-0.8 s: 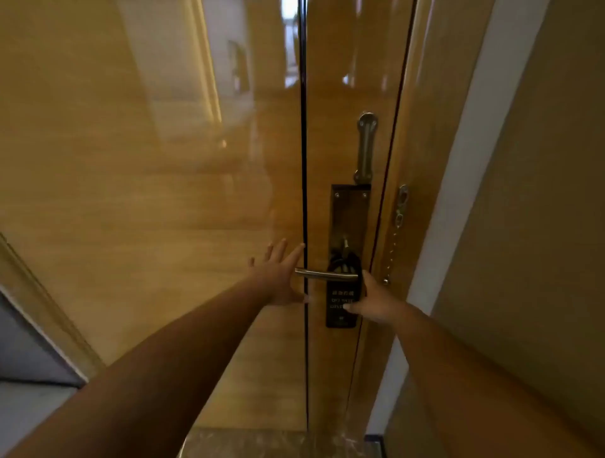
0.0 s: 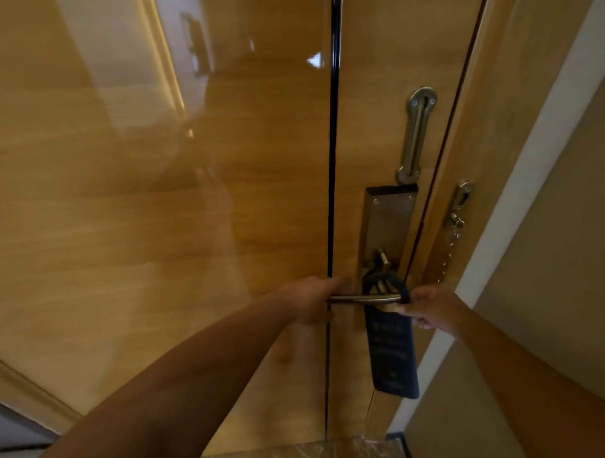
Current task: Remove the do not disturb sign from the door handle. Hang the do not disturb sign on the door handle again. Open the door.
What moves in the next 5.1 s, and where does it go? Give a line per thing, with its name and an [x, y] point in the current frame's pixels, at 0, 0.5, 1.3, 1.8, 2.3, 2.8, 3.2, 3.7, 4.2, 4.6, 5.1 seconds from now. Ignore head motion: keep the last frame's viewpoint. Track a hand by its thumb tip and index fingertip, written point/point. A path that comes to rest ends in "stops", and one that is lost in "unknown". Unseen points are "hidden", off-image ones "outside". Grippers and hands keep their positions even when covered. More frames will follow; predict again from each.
dark do not disturb sign: [390, 338] [292, 362] [428, 380] [426, 384] [451, 422] hidden hidden hidden hidden hidden hidden
glossy wooden door: [236, 217] [236, 217] [269, 209] [282, 250] [251, 294] hidden hidden hidden hidden hidden hidden
left hand: [333, 315]/[346, 284] [323, 271]/[332, 258] [403, 290]/[378, 303] [386, 288]/[377, 320] [416, 385]/[394, 409] outside unknown
right hand: [396, 310]/[403, 311] [304, 338]/[309, 340] [436, 341]/[438, 346] [440, 344]/[434, 346] [480, 368]/[470, 372] unknown

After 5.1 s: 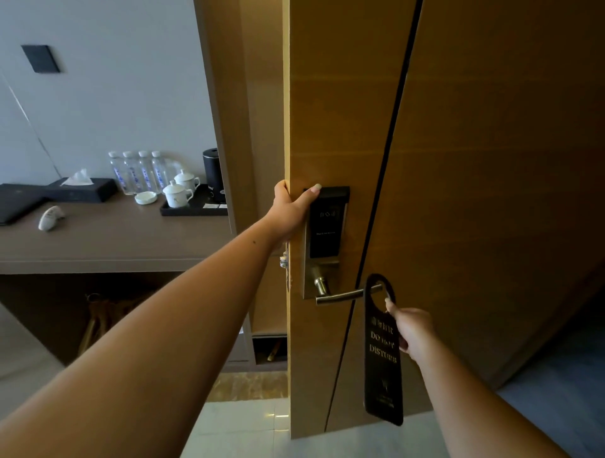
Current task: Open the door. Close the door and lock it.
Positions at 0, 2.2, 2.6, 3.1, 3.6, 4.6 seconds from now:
dark do not disturb sign: [383, 349] hidden outside hidden hidden hidden
glossy wooden door: [421, 203] [580, 284] outside outside outside outside
left hand: [318, 185]/[291, 180] [449, 372]/[440, 392] outside outside outside unknown
right hand: [385, 301]/[386, 317] [583, 431]/[575, 434] outside unknown

